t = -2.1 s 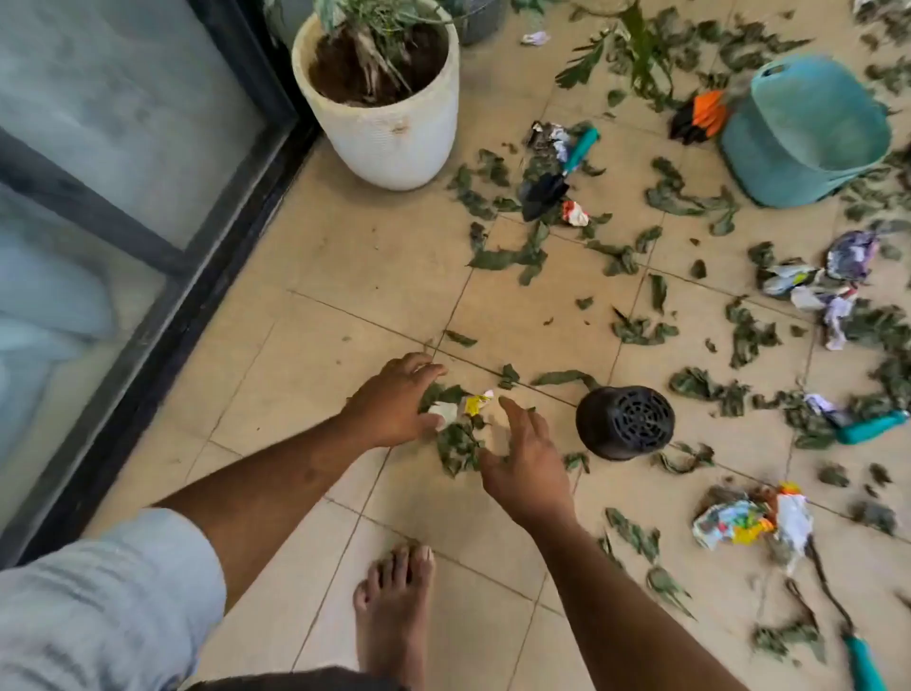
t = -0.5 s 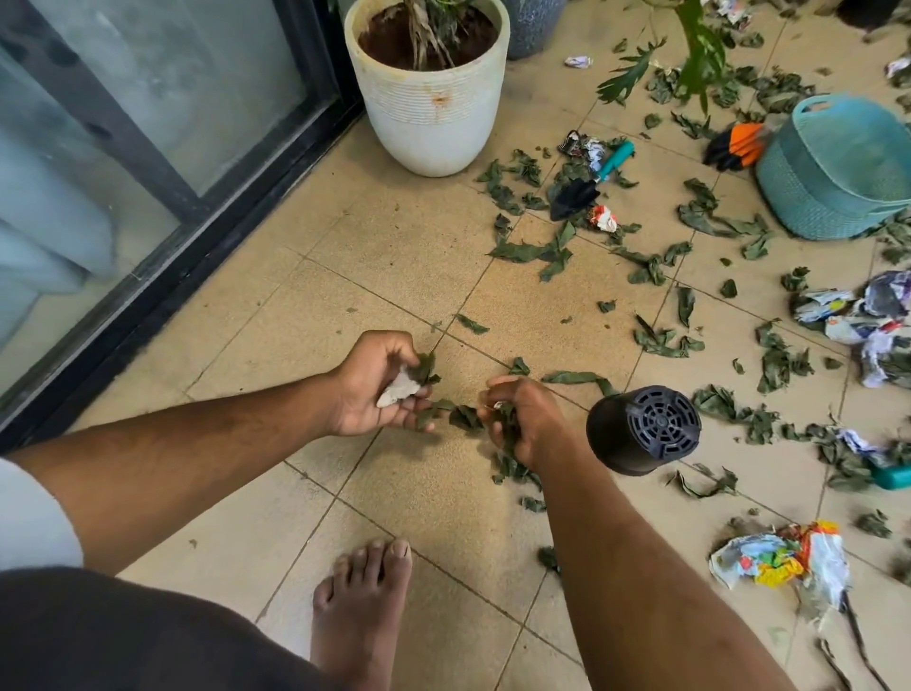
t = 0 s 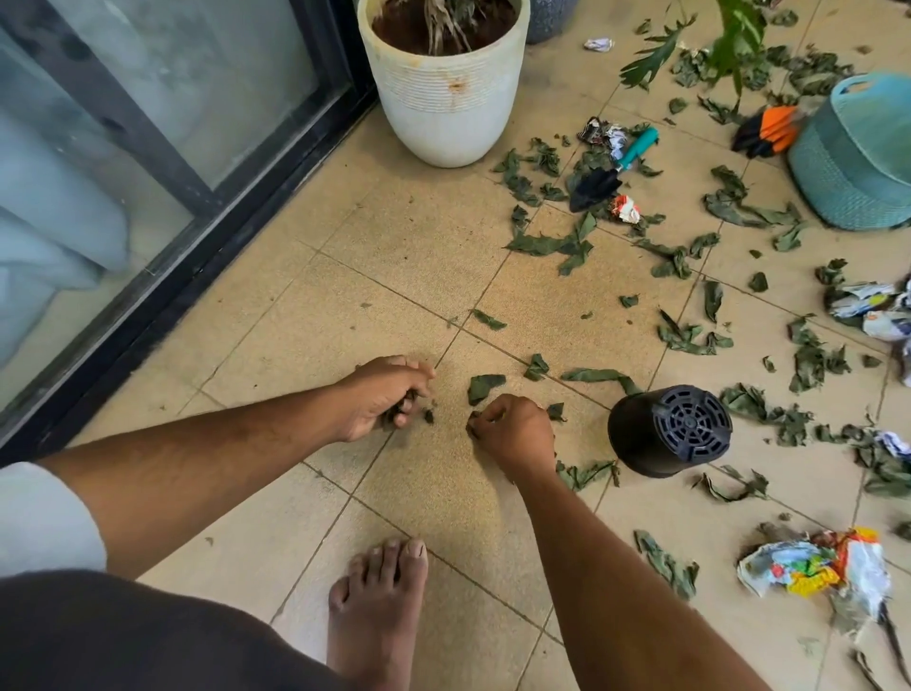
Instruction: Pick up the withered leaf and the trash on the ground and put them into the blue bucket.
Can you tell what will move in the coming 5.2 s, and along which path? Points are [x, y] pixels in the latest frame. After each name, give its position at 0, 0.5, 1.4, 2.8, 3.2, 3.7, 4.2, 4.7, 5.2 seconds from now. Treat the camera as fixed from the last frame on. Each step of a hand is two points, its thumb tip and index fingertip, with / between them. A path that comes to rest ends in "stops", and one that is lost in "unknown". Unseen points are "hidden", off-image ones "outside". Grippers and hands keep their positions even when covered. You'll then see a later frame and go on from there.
bunch of withered leaves with paper scraps: [417, 395] [412, 412] hidden [475, 354] [440, 387] [387, 435] [465, 448] [531, 459] [492, 411]
bunch of withered green leaves: [503, 404] [483, 387] hidden [611, 380] [585, 369] [543, 415] [592, 433] [617, 502] [548, 451]
right hand: [479, 422]/[483, 425] [468, 386]/[481, 368] [535, 347]/[557, 323] [630, 388]/[638, 374] [611, 334]/[585, 365] [538, 417]/[551, 399] [584, 399]/[594, 406] [577, 467]/[586, 450] [538, 455]/[555, 458]

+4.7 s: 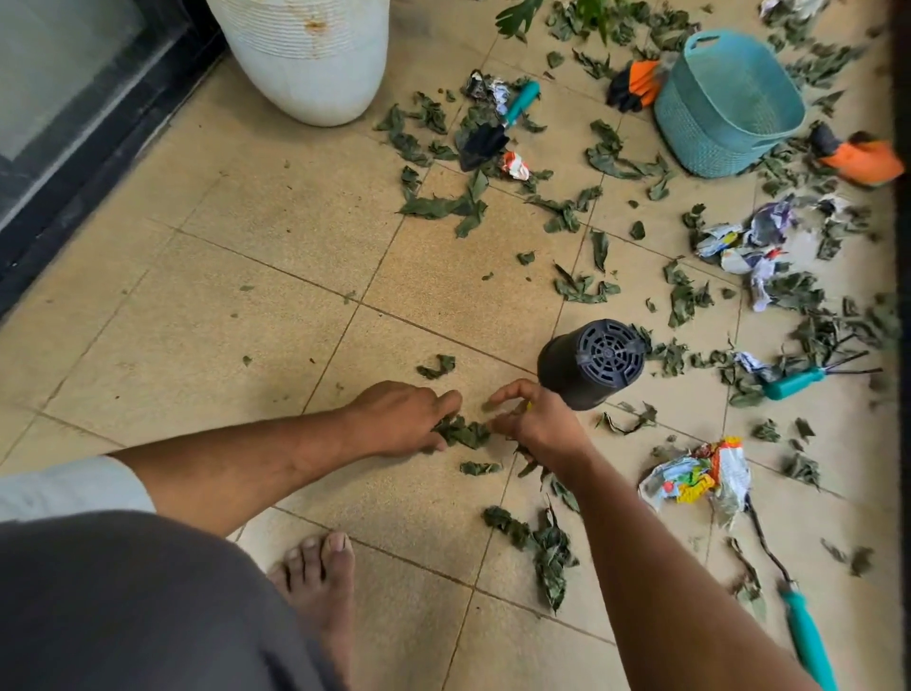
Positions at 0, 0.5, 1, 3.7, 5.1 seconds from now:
bunch of withered leaves with paper scraps: [447, 426] [401, 385] [329, 420] [363, 399] [413, 454]
bunch of withered green leaves: [530, 453] [462, 416] [464, 365] hidden [500, 518]
left hand: [446, 447]/[442, 405] [418, 402]/[416, 391] [355, 401]/[371, 410] [388, 363]/[386, 380] [454, 428]/[446, 446]
right hand: [490, 426]/[497, 408] [453, 421]/[470, 421] [455, 354]/[459, 338] [401, 496]/[401, 492] [476, 514]/[505, 494]

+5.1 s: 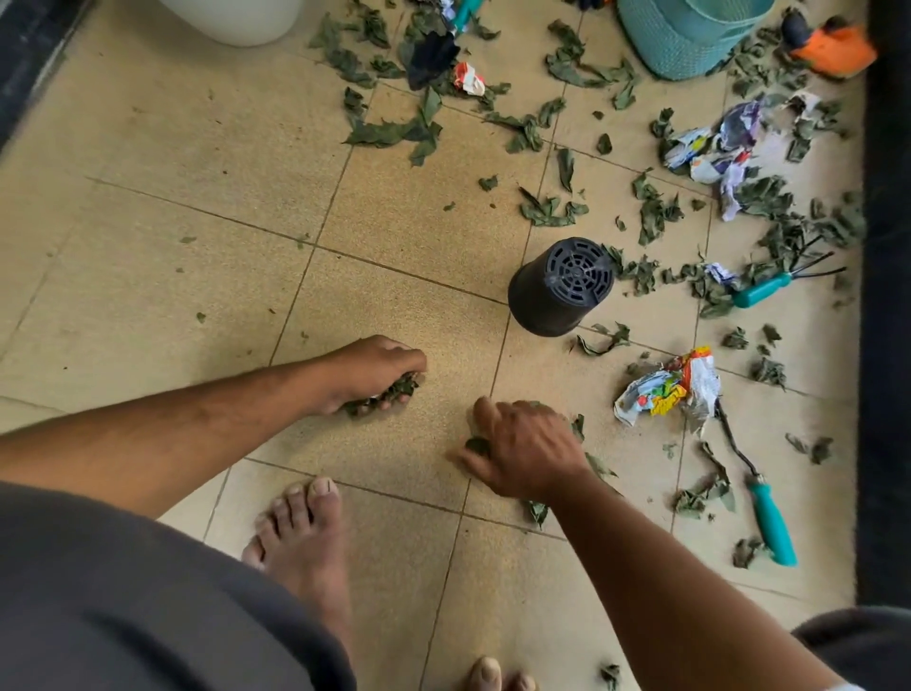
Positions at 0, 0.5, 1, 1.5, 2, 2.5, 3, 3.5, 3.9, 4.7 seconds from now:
bunch of withered leaves with paper scraps: [387, 393] [383, 400] [392, 410] [388, 416] [389, 415] [366, 426] [397, 436] [397, 440] [394, 408] [487, 393]
bunch of withered green leaves: [480, 446] [547, 396] [515, 443] [521, 389] [550, 386] [460, 361] [541, 422] [488, 440] [498, 379] [594, 416]
left hand: [427, 363]/[420, 382] [428, 375]/[420, 392] [436, 389]/[422, 403] [435, 396]/[422, 413] [435, 392]/[424, 408] [415, 402]/[402, 419] [461, 411]/[442, 429] [464, 416]/[442, 432] [450, 377]/[437, 388] [502, 405]/[509, 387]
right hand: [455, 443]/[484, 423] [553, 346]/[545, 366] [496, 448]/[520, 439] [517, 358]/[516, 376] [534, 357]/[522, 368] [460, 367]/[477, 369] [538, 371]/[519, 363] [485, 453]/[498, 438] [508, 335]/[493, 354] [608, 382]/[579, 383]

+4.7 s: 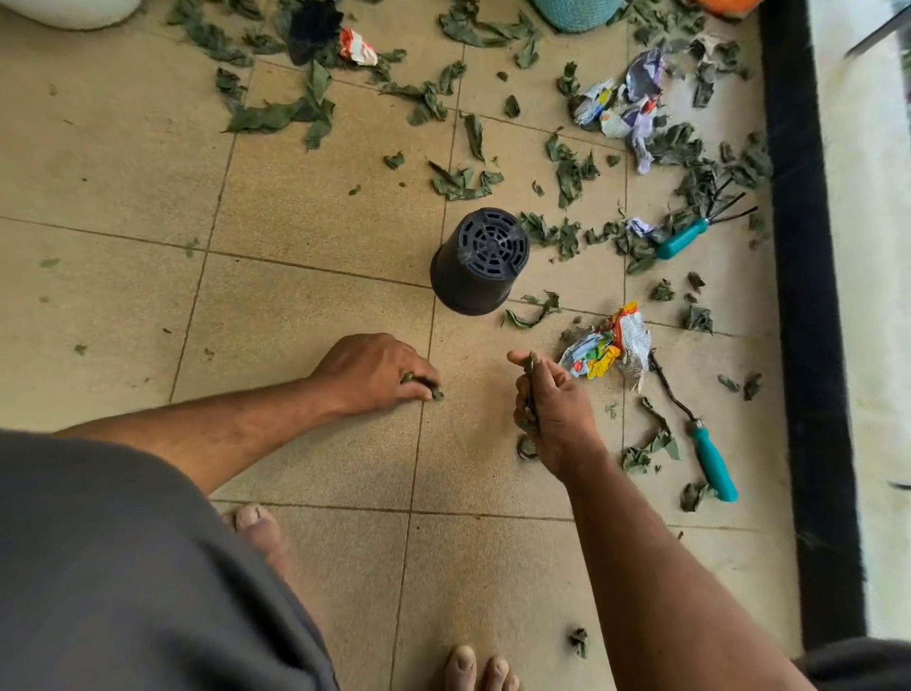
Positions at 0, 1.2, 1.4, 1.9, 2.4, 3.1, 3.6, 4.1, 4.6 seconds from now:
bunch of withered leaves with paper scraps: [419, 383] [313, 354] [309, 357] [249, 364] [187, 365] [181, 348] [36, 349] [41, 372] [38, 320]
bunch of withered green leaves: [530, 390] [509, 328] [505, 340] [454, 399] [409, 392] [334, 381] [307, 377] [293, 374] [279, 372]
left hand: [435, 394]/[441, 374] [352, 331]/[372, 332] [356, 327]/[372, 331] [297, 304]/[305, 330] [200, 319]/[213, 319] [216, 342]/[192, 349] [63, 321]/[57, 317] [64, 350]/[64, 341] outside/[33, 289]
right hand: [539, 354]/[511, 359] [518, 323]/[533, 326] [524, 323]/[526, 346] [435, 381]/[448, 359] [437, 380]/[443, 391] [327, 323]/[329, 360] [268, 335]/[283, 352] [203, 356]/[189, 338] [234, 320]/[226, 330]

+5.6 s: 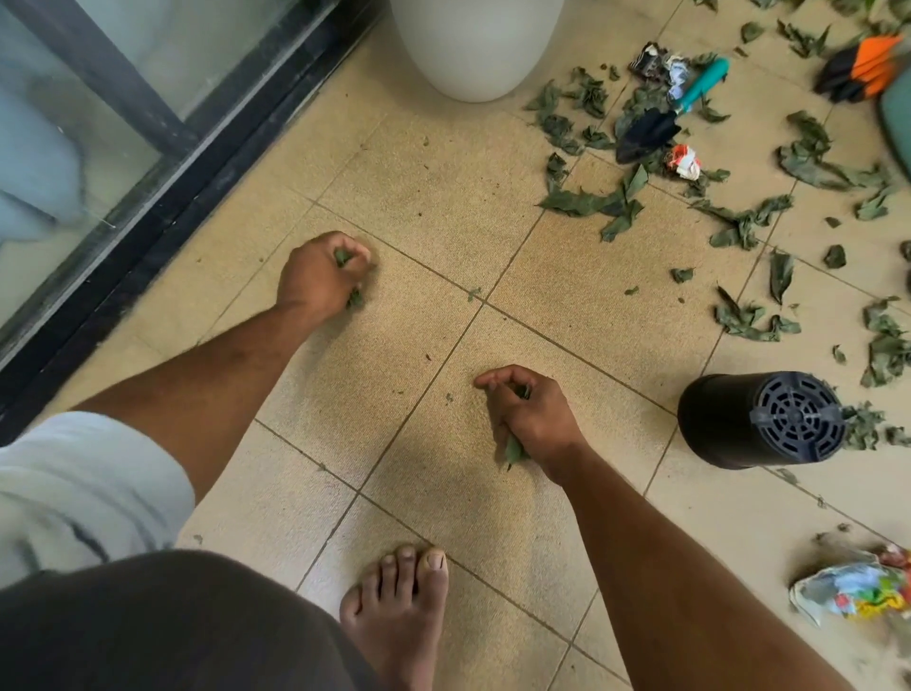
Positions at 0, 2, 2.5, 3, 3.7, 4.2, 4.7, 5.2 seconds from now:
bunch of withered leaves with paper scraps: [349, 278] [263, 410] [271, 414] [280, 417] [256, 432] [276, 423] hidden hidden
bunch of withered green leaves: [512, 439] hidden [402, 338] hidden hidden [387, 342] hidden hidden
left hand: [364, 259]/[365, 259] [420, 552]/[413, 525] unknown
right hand: [493, 381]/[481, 387] [481, 294]/[485, 302] [390, 336]/[397, 317] [404, 326]/[399, 326] [383, 330]/[393, 337] [364, 321]/[364, 315] unknown

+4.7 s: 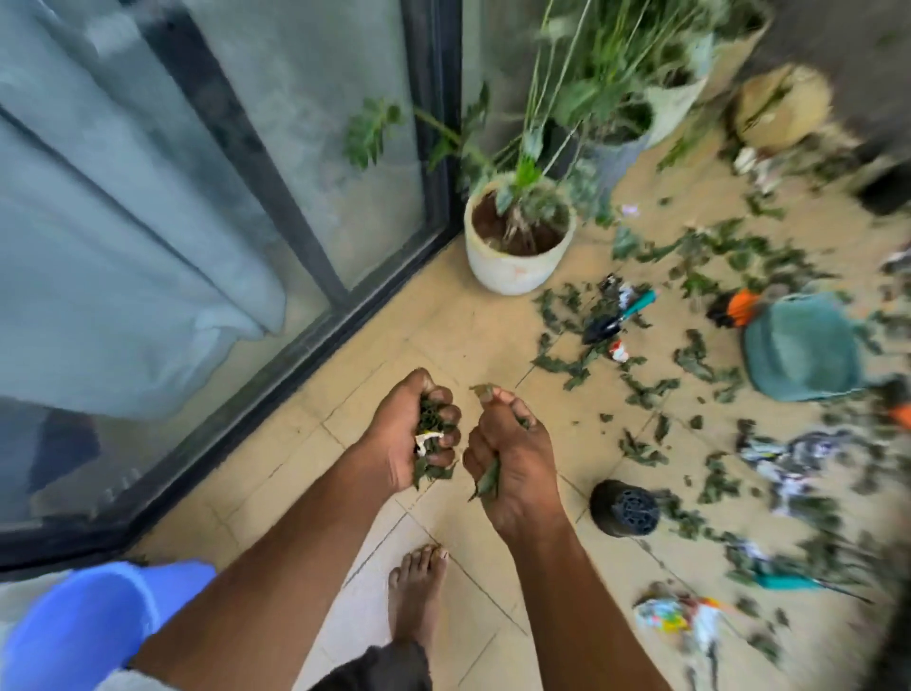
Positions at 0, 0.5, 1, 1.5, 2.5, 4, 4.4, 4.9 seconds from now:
bunch of withered leaves with paper scraps: [428, 437] hidden hidden hidden hidden hidden hidden outside
bunch of withered green leaves: [488, 463] hidden hidden hidden hidden hidden hidden outside

